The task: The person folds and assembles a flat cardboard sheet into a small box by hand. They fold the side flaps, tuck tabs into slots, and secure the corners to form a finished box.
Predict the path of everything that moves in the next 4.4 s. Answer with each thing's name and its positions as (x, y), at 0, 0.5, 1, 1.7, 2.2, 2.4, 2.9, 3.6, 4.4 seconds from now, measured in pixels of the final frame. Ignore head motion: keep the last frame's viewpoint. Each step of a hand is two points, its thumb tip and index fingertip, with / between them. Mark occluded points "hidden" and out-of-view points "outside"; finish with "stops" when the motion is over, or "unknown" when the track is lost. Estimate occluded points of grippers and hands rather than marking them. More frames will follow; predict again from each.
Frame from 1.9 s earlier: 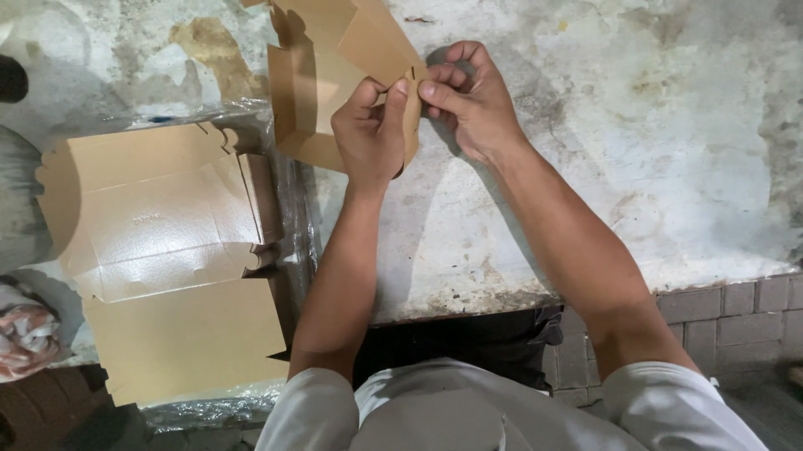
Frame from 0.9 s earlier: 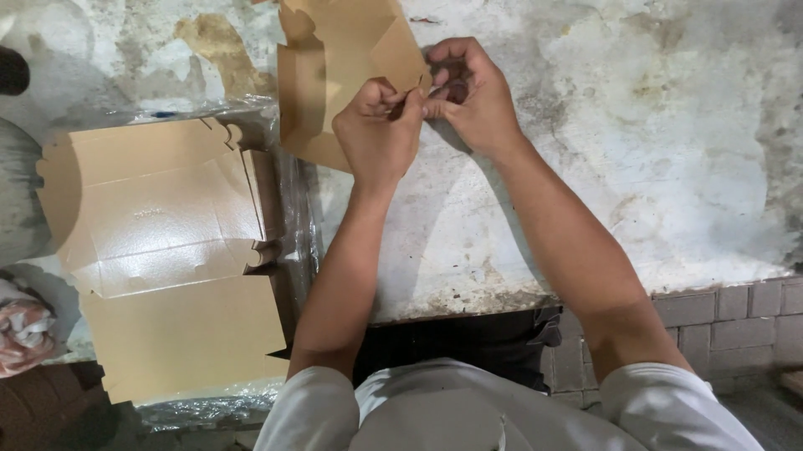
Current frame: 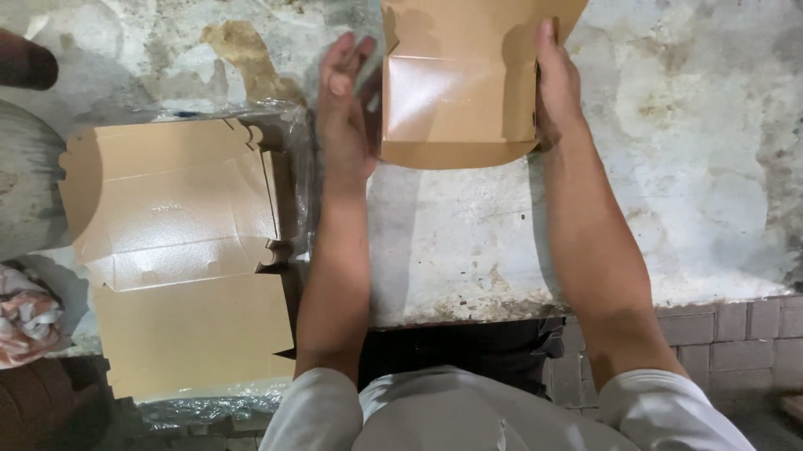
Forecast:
brown cardboard takeaway box: (464, 75) (463, 91) (462, 127) (492, 58) (533, 48) (527, 54) (517, 53) (524, 42) (367, 34)
left hand: (345, 84)/(353, 37) (401, 119)/(387, 60) (394, 99)/(394, 90) (454, 104)/(388, 57) (434, 92)/(445, 57) (457, 94)/(449, 83) (444, 78)/(445, 89) (454, 97)/(452, 112) (420, 78)/(428, 67)
right hand: (548, 22)/(519, 31) (533, 84)/(519, 46) (517, 70)/(498, 84) (481, 72)/(478, 52) (500, 76)/(519, 47) (485, 84)/(497, 60) (501, 79)/(505, 86) (508, 64)/(499, 75) (518, 115)/(515, 79)

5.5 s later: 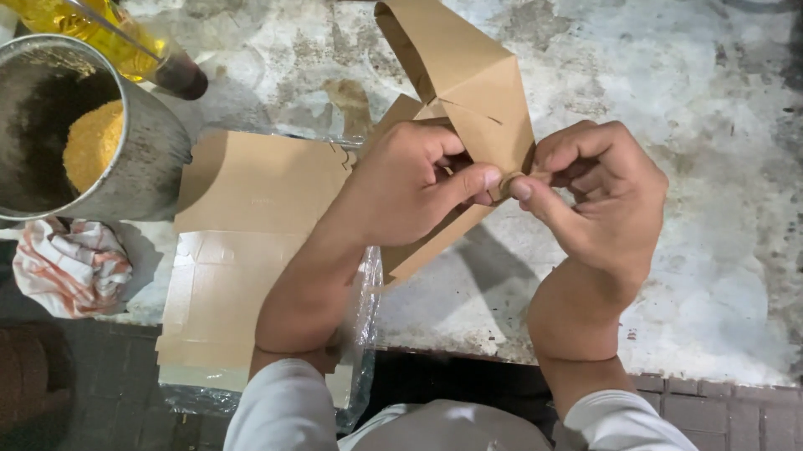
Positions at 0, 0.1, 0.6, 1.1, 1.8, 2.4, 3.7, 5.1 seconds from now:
brown cardboard takeaway box: (452, 125) (453, 127) (455, 116) (462, 97) (453, 94) (503, 129) (528, 80) (502, 38)
left hand: (499, 170)/(492, 192) (498, 171)/(477, 199) (498, 178)/(480, 212) (483, 170)/(468, 205) (485, 176)/(455, 187) (450, 226)/(481, 197) (443, 118)/(397, 59) (325, 47)/outside
right hand: (512, 177)/(556, 162) (521, 177)/(566, 165) (508, 175)/(558, 167) (510, 168)/(525, 167) (492, 166)/(558, 185) (516, 206)/(636, 62) (579, 129)/(682, 32) (664, 83)/(715, 35)

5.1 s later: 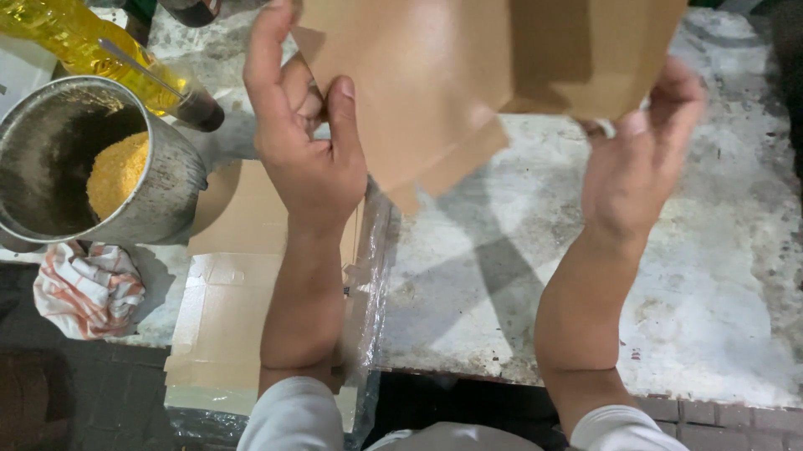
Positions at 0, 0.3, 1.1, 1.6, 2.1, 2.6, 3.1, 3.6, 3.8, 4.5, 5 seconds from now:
brown cardboard takeaway box: (483, 69) (430, 132) (451, 195) (469, 201) (452, 207) (441, 207) (444, 201) (447, 200) (458, 206) (450, 183) (472, 201)
left hand: (334, 78)/(278, 16) (379, 90)/(418, 72) (448, 137)/(447, 127) (493, 163)/(485, 171) (497, 165)/(489, 179) (500, 176)/(494, 186) (494, 168)/(496, 192) (508, 192)/(513, 180) (516, 201)/(513, 196) (519, 192)/(513, 194) (479, 153)/(473, 139)
right hand: (625, 105)/(665, 65) (523, 225)/(583, 139) (512, 151)/(521, 151) (544, 153)/(546, 153) (546, 157)/(540, 157) (534, 171)/(529, 167) (531, 170)/(532, 168) (535, 188)/(531, 178) (529, 187)/(560, 171) (504, 177)/(536, 160) (551, 157)/(557, 123)

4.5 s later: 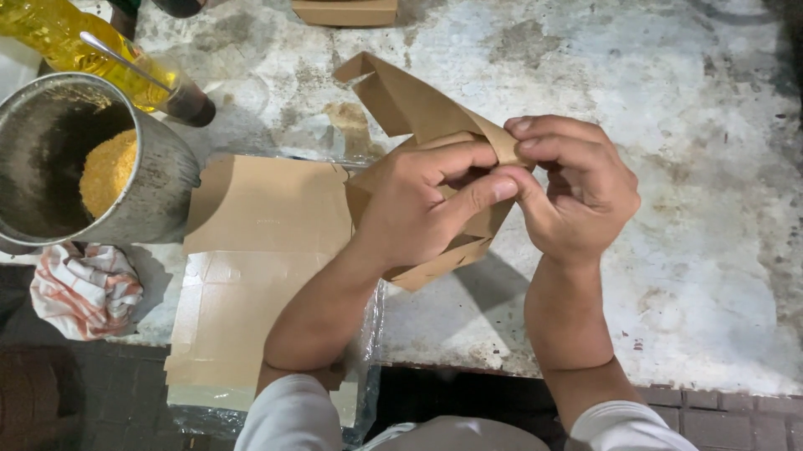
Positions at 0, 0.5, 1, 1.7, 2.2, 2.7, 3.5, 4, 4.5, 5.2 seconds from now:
brown cardboard takeaway box: (439, 175) (464, 193) (476, 212) (476, 249) (457, 307) (498, 256) (476, 245) (487, 233) (496, 221) (505, 173)
left hand: (511, 183)/(506, 185) (467, 143)/(460, 128) (438, 134)/(461, 136) (469, 159)/(491, 149) (491, 191)/(463, 199) (417, 166)/(476, 121) (471, 188)/(441, 141) (472, 201)/(431, 143) (450, 180)/(416, 98) (474, 151)/(480, 144)
right hand: (496, 168)/(529, 148) (546, 145)/(552, 108) (590, 171)/(562, 126) (549, 200)/(545, 173) (537, 187)/(559, 225) (534, 181)/(545, 131) (512, 201)/(548, 176) (534, 174)/(594, 170) (614, 155)/(654, 133) (539, 167)/(539, 158)

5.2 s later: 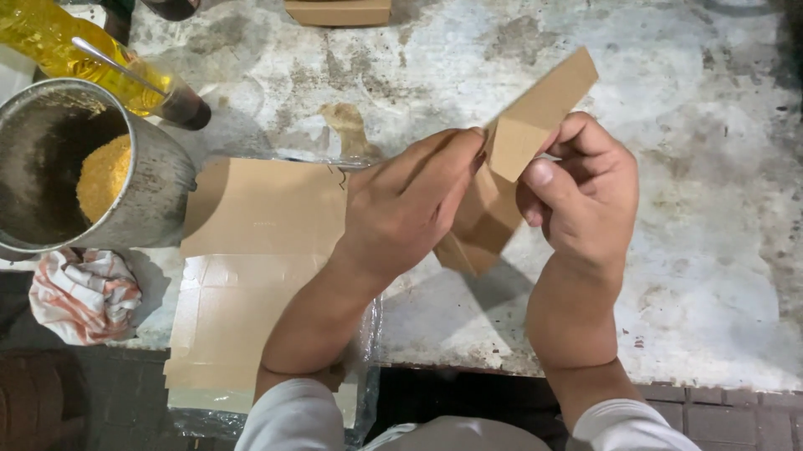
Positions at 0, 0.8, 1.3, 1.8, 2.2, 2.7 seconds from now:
brown cardboard takeaway box: (502, 169) (522, 152) (526, 155) (525, 165) (519, 166) (517, 133)
left hand: (470, 147)/(476, 140) (488, 173)/(486, 150) (477, 163)/(483, 153) (487, 164)/(492, 149) (491, 168)/(494, 158) (529, 157)/(524, 130)
right hand: (536, 162)/(536, 153) (520, 151)/(536, 149) (524, 168)/(525, 153) (508, 169)/(508, 157) (503, 175)/(508, 158) (537, 149)/(553, 94)

